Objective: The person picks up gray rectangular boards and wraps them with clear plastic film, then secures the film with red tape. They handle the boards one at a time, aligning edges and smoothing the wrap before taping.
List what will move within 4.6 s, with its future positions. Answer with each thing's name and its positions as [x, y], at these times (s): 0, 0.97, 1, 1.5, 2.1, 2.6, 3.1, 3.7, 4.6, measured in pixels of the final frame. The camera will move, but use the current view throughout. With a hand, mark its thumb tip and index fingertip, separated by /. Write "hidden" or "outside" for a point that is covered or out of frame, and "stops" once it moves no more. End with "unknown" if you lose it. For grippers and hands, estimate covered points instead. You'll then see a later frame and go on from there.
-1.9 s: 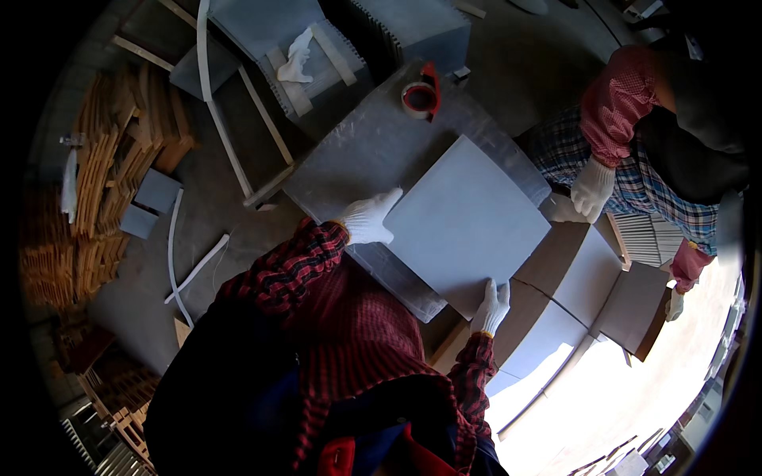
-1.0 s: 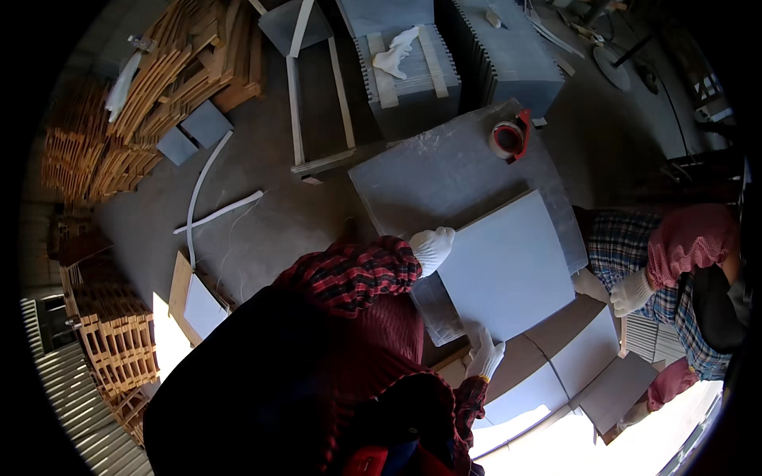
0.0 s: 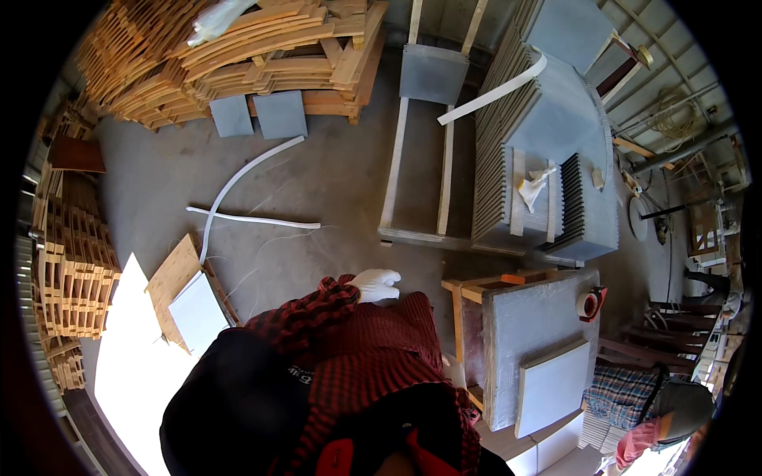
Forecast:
gray rectangular board: [431, 76] [431, 76] [431, 76] [438, 77] [436, 79] [437, 75] [436, 109] [429, 92] [469, 140]
left hand: [398, 294]/[396, 278] [406, 118]/[399, 113] [409, 111]/[401, 105] [414, 78]/[406, 63] [413, 80]/[403, 67] [416, 77]/[405, 65] [413, 114]/[418, 111] [412, 93]/[405, 97] [431, 139]/[426, 145]
right hand: [440, 358]/[442, 354] [532, 97]/[557, 93] [533, 100]/[559, 97] [537, 102]/[560, 96] [541, 111]/[566, 103] [542, 111]/[569, 108] [539, 105]/[563, 99] [524, 88]/[551, 90] [546, 205]/[544, 210]

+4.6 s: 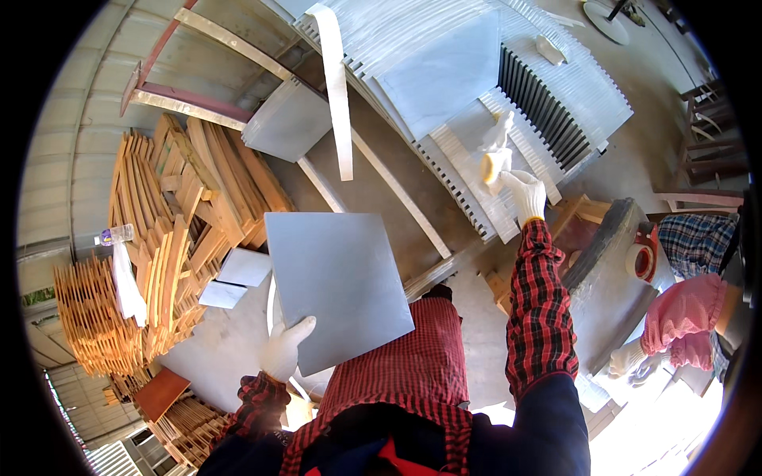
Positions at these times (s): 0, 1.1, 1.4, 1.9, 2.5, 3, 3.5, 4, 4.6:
gray rectangular board: [337, 286] [548, 382] [561, 358] [559, 365] [548, 373] [536, 369] [556, 390] [595, 411] [624, 421]
white glove with yellow cuff: [493, 167] [508, 345] [483, 307] [560, 264] [504, 318] [535, 333] [523, 264] [542, 300] [588, 330]
left hand: [310, 322]/[316, 310] [503, 380]/[505, 368] [489, 338]/[494, 329] [492, 356]/[491, 337] [502, 354]/[512, 335] [499, 349]/[514, 345] [518, 378]/[519, 356] [541, 410]/[539, 384] [593, 446]/[604, 408]
right hand: [505, 173]/[508, 173] [513, 396]/[529, 379] [501, 373]/[532, 348] [590, 300]/[600, 286] [516, 377]/[535, 362] [542, 382]/[552, 374] [552, 352]/[567, 338] [574, 355]/[581, 345] [580, 445]/[599, 410]

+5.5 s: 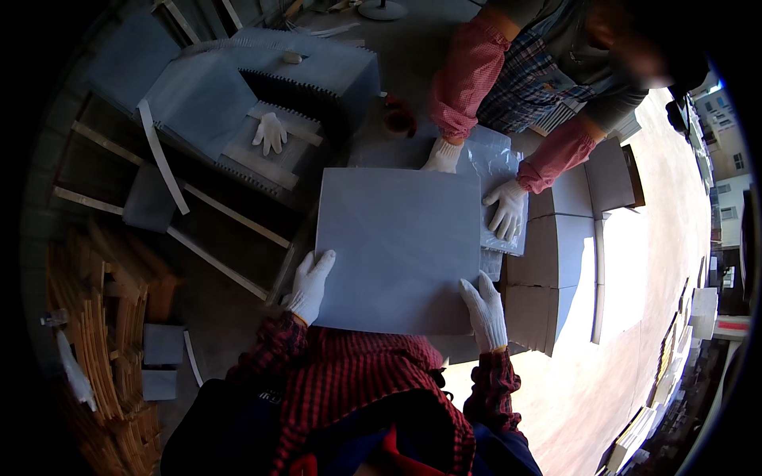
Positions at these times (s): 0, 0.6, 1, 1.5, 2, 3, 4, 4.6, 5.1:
gray rectangular board: [399, 250] [454, 227] [460, 211] [456, 207] [447, 208] [449, 199] [444, 191] [449, 197] [406, 163]
white glove with yellow cuff: [381, 219] [365, 222] stops
left hand: [330, 251]/[336, 250] [432, 228]/[424, 231] [443, 200]/[431, 208] [435, 197]/[421, 201] [427, 209]/[409, 202] [428, 204]/[395, 202] [395, 231]/[391, 221] [400, 188]/[412, 176] [451, 222]/[448, 218]
right hand: [466, 280]/[463, 275] [523, 234]/[513, 239] [523, 222]/[515, 226] [509, 221]/[503, 225] [495, 224]/[491, 229] [494, 216]/[484, 218] [448, 228]/[479, 216] [431, 221]/[462, 212] [446, 230]/[438, 206]

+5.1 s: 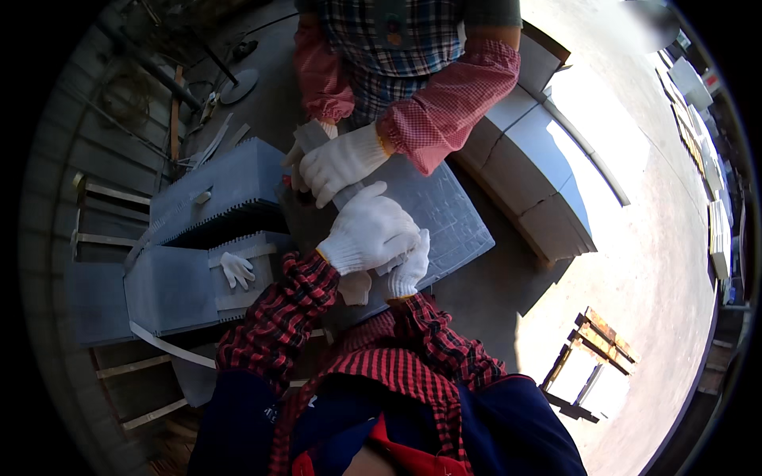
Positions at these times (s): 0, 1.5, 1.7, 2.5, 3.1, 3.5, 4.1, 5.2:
gray rectangular board: [351, 196] [368, 209] stops
white cardboard box: [489, 475] [489, 475] [489, 475] [489, 475] [496, 474] outside outside [404, 354]
left hand: [411, 239]/[408, 235] [505, 458]/[505, 448] [507, 461]/[505, 452] [492, 467]/[486, 459] [486, 458]/[489, 443] [493, 470]/[492, 458] [468, 472]/[469, 454] [321, 395]/[314, 377]
right hand: [425, 233]/[401, 218] [441, 466]/[438, 467] [435, 474]/[431, 472] outside outside outside outside [534, 281]/[538, 268]

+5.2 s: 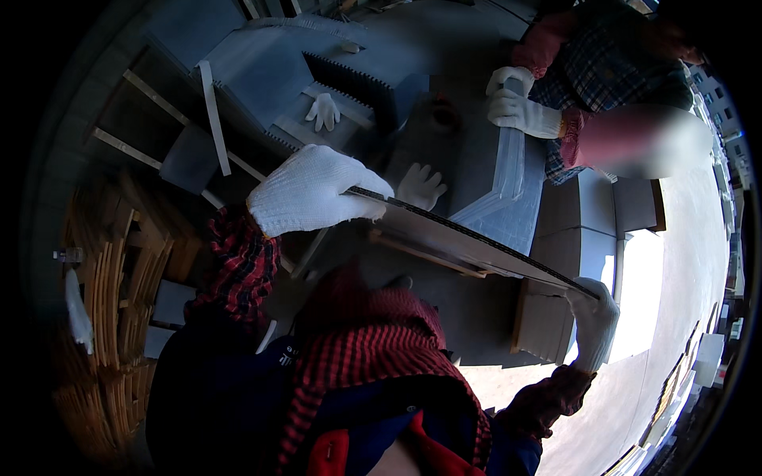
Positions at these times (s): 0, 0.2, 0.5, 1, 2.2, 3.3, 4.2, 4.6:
white cardboard box: [470, 244] [467, 222] [458, 202] [464, 190] [460, 185] [426, 213] [456, 215] [452, 222]
left hand: [372, 210]/[381, 192] [381, 181]/[385, 166] [384, 154]/[388, 140] [382, 140]/[394, 126] [405, 146]/[430, 137] [388, 141]/[399, 136] [393, 207]/[434, 155] [403, 195]/[419, 176]
right hand: [568, 293]/[579, 285] [560, 267]/[564, 262] [565, 262]/[571, 258] [564, 261]/[569, 261] [536, 236]/[535, 217] [526, 260]/[522, 254] [498, 267]/[526, 232] [487, 273]/[504, 258]

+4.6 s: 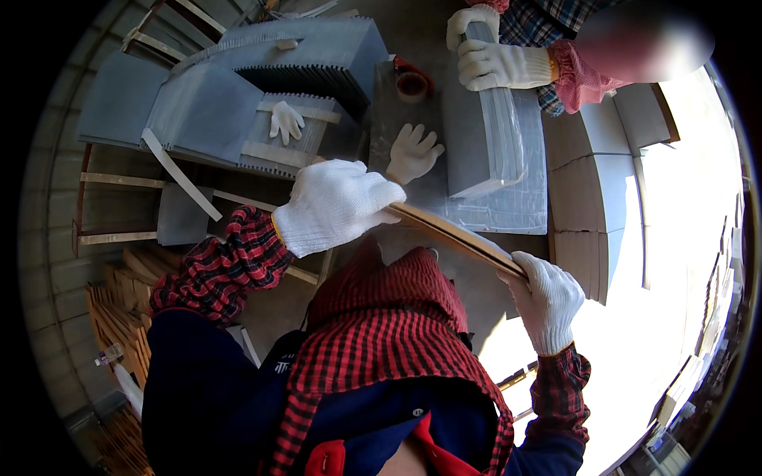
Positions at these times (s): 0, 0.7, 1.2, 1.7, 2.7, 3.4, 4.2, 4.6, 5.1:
white cardboard box: [450, 236] [440, 242] [446, 195] [442, 220] [485, 252] [557, 343] [593, 374] [622, 334] [640, 289]
left hand: [386, 218]/[396, 194] [429, 237]/[449, 200] [370, 209]/[349, 176] [386, 239]/[401, 219] [455, 277]/[456, 270] [508, 381]/[510, 370] [470, 254]/[502, 256] [458, 98]/[489, 112] [571, 58]/[580, 66]
right hand: [504, 272]/[520, 252] [521, 314]/[571, 215] [524, 249]/[528, 228] [481, 243]/[490, 203] [486, 236]/[489, 224] [507, 405]/[527, 399] [525, 427]/[534, 411] [525, 382]/[534, 372] [527, 329]/[532, 321]

